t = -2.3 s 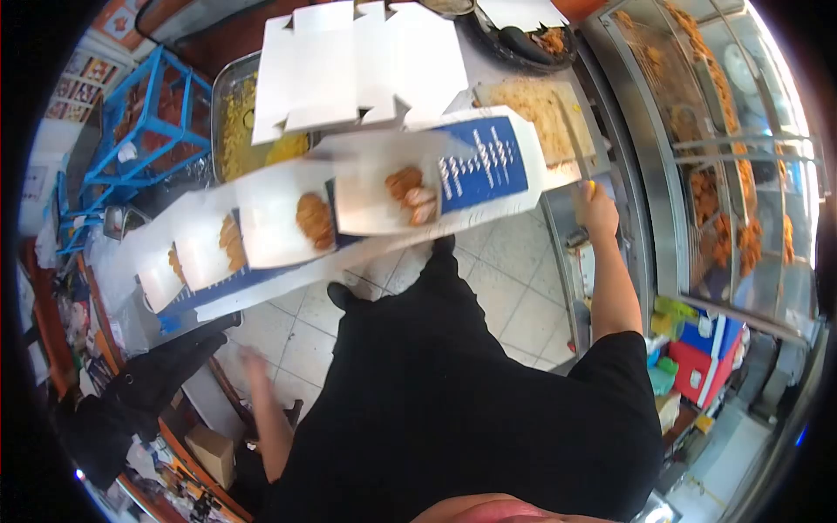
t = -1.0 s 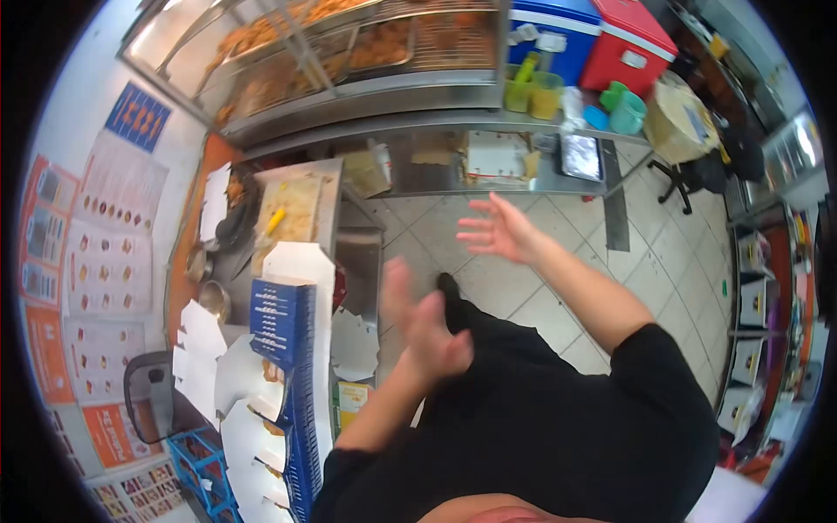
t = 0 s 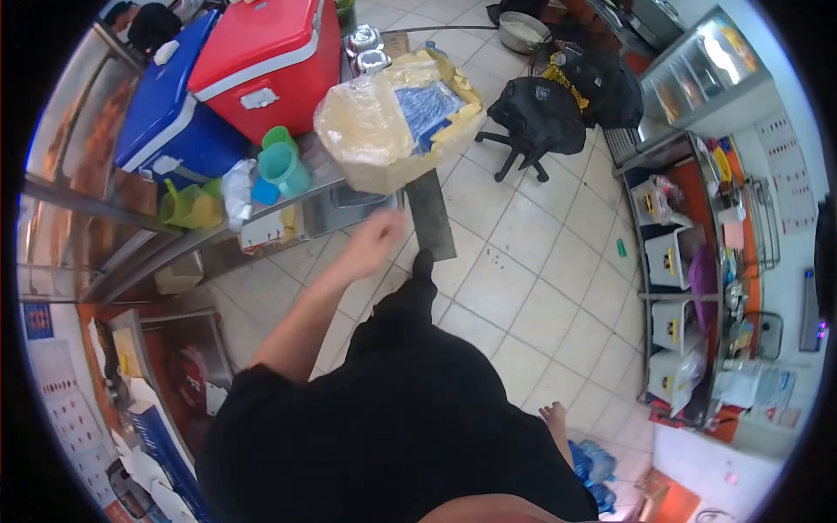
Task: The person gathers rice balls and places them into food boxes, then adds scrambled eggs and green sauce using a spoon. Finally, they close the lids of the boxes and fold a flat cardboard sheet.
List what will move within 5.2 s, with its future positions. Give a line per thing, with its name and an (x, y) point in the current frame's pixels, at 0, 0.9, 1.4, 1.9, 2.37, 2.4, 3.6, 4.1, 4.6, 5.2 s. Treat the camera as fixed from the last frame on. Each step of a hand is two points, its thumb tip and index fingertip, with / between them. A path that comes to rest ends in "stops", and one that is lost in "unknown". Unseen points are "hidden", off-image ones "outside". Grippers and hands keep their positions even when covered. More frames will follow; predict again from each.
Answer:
left hand: (399, 228)/(402, 219) (481, 79)/(469, 83) outside/(443, 4) (412, 13)/(409, 14) (430, 3)/(431, 8) (426, 3)/(427, 7) (273, 16)/(272, 20) (275, 15)/(288, 13) (309, 11)/(313, 15) (291, 6)/(296, 9)
right hand: (552, 396)/(547, 396) (556, 71)/(551, 77) (489, 22)/(487, 24) (509, 13)/(509, 16) outside outside outside (237, 9)/(240, 15) (253, 14)/(254, 22) (256, 14)/(257, 17)

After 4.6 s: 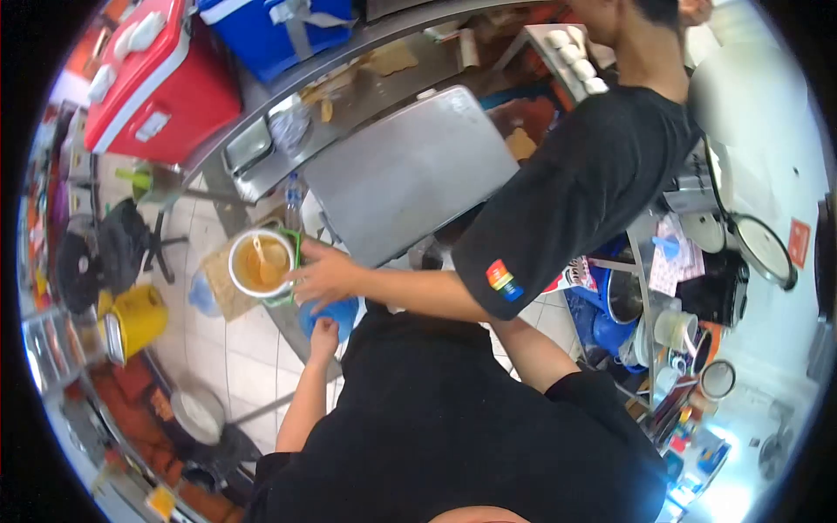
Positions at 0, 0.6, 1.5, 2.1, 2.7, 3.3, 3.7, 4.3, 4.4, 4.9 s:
paper-wrapped rice ball: (558, 39) hidden hidden hidden (608, 108) (583, 193) (613, 126) (586, 173) (581, 166) (584, 160)
paper-wrapped rice ball: (572, 54) (572, 54) (572, 54) (572, 54) (572, 54) (563, 57) (610, 127) (610, 172) (595, 177) (604, 166)
paper-wrapped rice ball: (583, 69) (583, 69) (583, 69) (583, 69) (583, 69) (583, 69) (583, 69) (574, 72) (581, 78) (611, 180)
left hand: (335, 318)/(328, 313) (306, 274)/(304, 274) (519, 73)/(515, 66) (568, 56)/(570, 37) (583, 132)/(606, 112) (564, 64)/(569, 47) (609, 143)/(623, 107) (569, 80)/(573, 65) (581, 87)/(578, 70) (610, 119)/(612, 116)
right hand: (443, 282)/(437, 270) (489, 327)/(488, 326) (627, 266)/(624, 265) (618, 301)/(616, 300) (588, 141)/(574, 140) (577, 184)/(568, 186) (611, 134)/(595, 129) (618, 172)/(592, 169) (605, 173)/(582, 171) (612, 165)/(585, 160)

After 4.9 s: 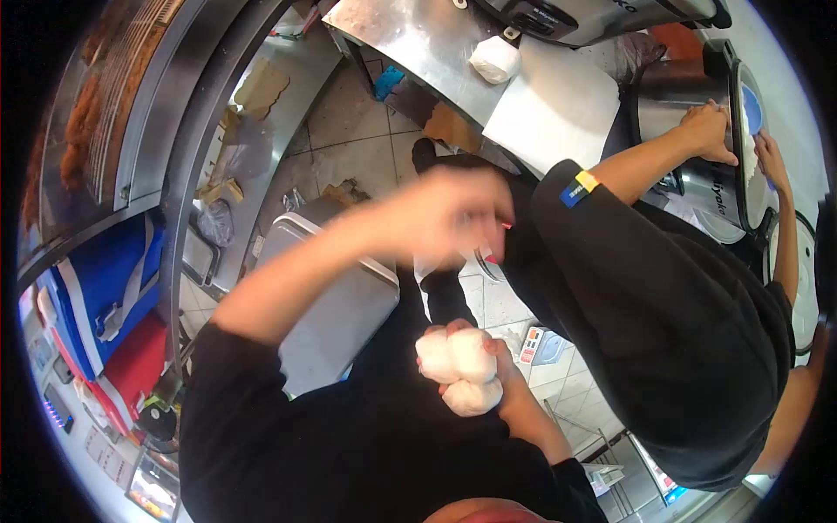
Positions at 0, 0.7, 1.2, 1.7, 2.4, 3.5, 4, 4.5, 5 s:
paper-wrapped rice ball: (435, 356) (479, 370) (403, 460) (363, 503) (265, 493) (122, 392) (61, 325) (43, 239) hidden
paper-wrapped rice ball: (472, 354) (503, 383) (405, 474) (354, 511) (255, 498) (117, 397) (57, 331) (37, 244) hidden
paper-wrapped rice ball: (472, 395) (505, 404) (434, 471) (373, 509) (264, 498) (128, 399) (66, 332) (45, 250) hidden
paper-wrapped rice ball: (494, 59) (369, 284) (391, 487) (366, 512) (279, 495) (133, 420) (65, 349) hidden hidden
left hand: (490, 241)/(503, 214) (379, 312)/(352, 263) (398, 498)/(378, 481) (369, 519)/(357, 510) (275, 501)/(273, 491) (129, 424)/(127, 414) (61, 357)/(60, 342) unknown
right hand: (496, 337)/(448, 332) (532, 362)/(488, 369) (395, 472)/(387, 471) (339, 510)/(351, 510) (244, 496)/(255, 495) (111, 390)/(113, 394) (53, 325)/(55, 327) (35, 236)/(35, 237) unknown

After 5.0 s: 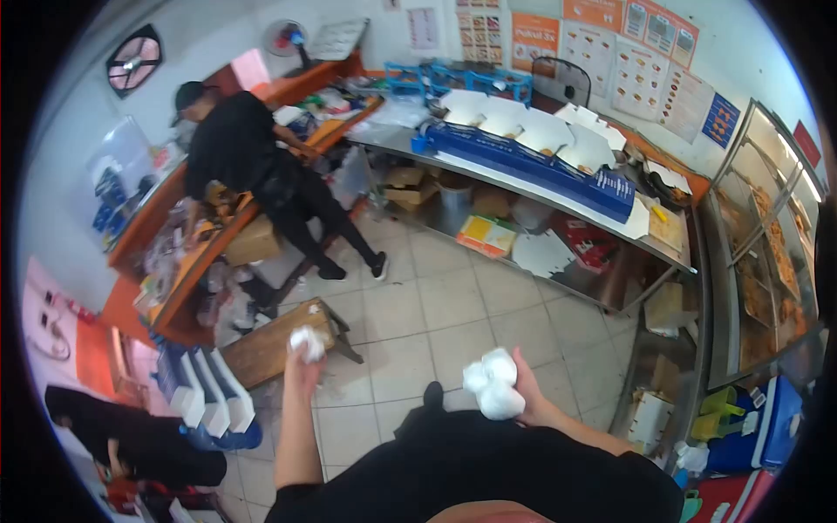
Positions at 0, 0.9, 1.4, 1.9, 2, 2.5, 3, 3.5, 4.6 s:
paper-wrapped rice ball: (477, 378) (520, 166) (528, 144) (532, 155) stops
paper-wrapped rice ball: (500, 366) (530, 150) (535, 130) (552, 141) (555, 143) (570, 155) (572, 162) (576, 172) (570, 168)
paper-wrapped rice ball: (500, 400) (529, 172) (485, 137) (495, 148) (491, 136) stops
paper-wrapped rice ball: (307, 344) (458, 124) stops
flat white cardboard sheet: (591, 127) (591, 127) (591, 127) (591, 127) (591, 127) (591, 127) (591, 131) (621, 129) hidden
left hand: (304, 340)/(299, 328) (475, 118)/(469, 112) (492, 122)/(487, 114) (495, 137)/(500, 128) (503, 129)/(508, 119) (569, 144)/(573, 140) (573, 157)/(575, 150) (583, 168)/(577, 157) (459, 212)/(454, 212)
right hand: (519, 343)/(481, 355) (538, 138)/(519, 145) (543, 120)/(532, 124) (531, 128)/(530, 140) (535, 128)/(534, 140) (579, 159)/(581, 159) (621, 141)/(618, 151) (647, 140)/(648, 141) (546, 140)/(549, 141)

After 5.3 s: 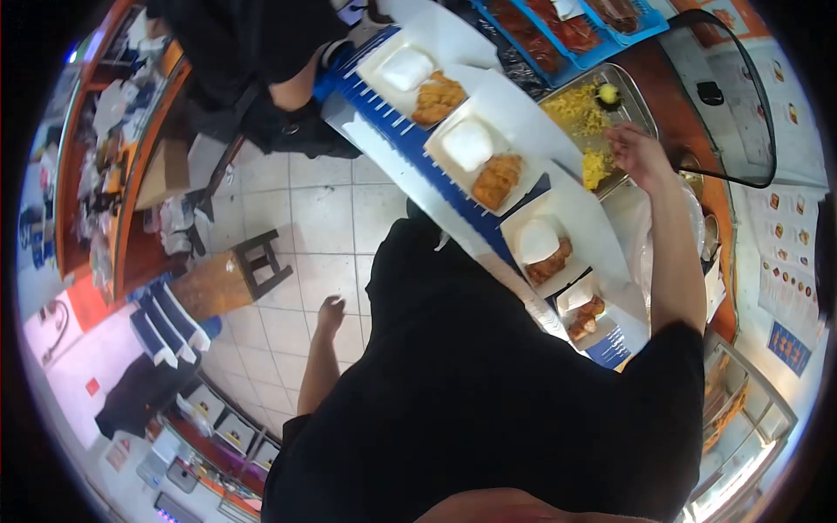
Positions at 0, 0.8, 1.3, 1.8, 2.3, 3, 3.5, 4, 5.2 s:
metal serving spoon: (607, 98) (458, 46) (626, 138) (540, 130) (611, 85) (565, 68) (581, 185) (593, 151) (608, 120)
left hand: (343, 300)/(338, 295) (271, 288)/(275, 290) (332, 272)/(330, 263) (326, 276)/(323, 269) (327, 259)/(324, 251) (276, 276)/(275, 271) (332, 274)/(329, 267) (341, 266)/(336, 258) (336, 284)/(334, 276)
right hand: (620, 127)/(613, 121) (468, 111)/(464, 87) (629, 142)/(632, 145) (562, 129)/(557, 132) (638, 112)/(629, 100) (579, 122)/(584, 106) (603, 184)/(601, 182) (617, 149)/(609, 146) (627, 130)/(623, 131)

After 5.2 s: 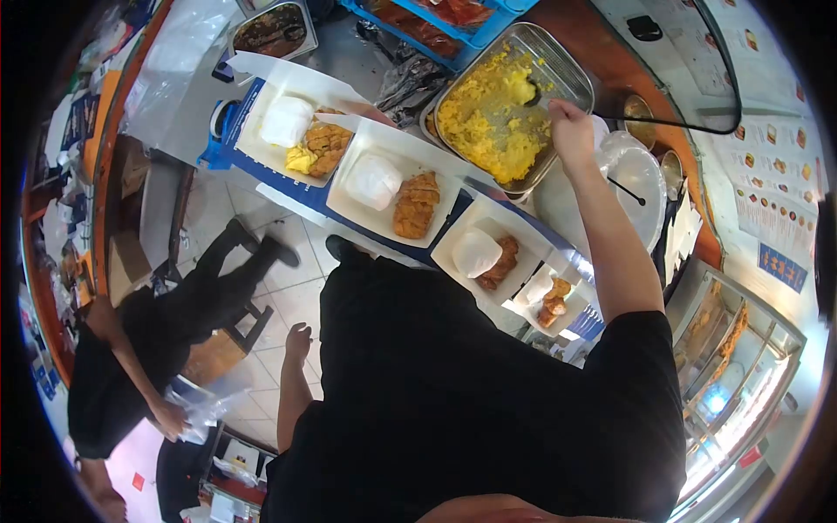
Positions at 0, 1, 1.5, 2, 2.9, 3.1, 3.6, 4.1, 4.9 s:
metal serving spoon: (528, 92) (541, 188) (540, 188) (505, 142) (470, 102) (458, 127) (558, 131) (463, 270) hidden
left hand: (309, 327)/(305, 318) (277, 303)/(278, 301) (234, 307)/(238, 310) (314, 324)/(313, 317) (318, 338)/(315, 334) (314, 340)/(310, 336) (300, 319)/(297, 312) (263, 335)/(266, 335) (291, 324)/(293, 321)
right hand: (551, 100)/(548, 101) (574, 236)/(572, 215) (565, 236)/(571, 218) (532, 130)/(533, 132) (486, 112)/(483, 110) (474, 130)/(470, 130) (597, 156)/(593, 159) (471, 301)/(476, 292) (548, 116)/(550, 117)

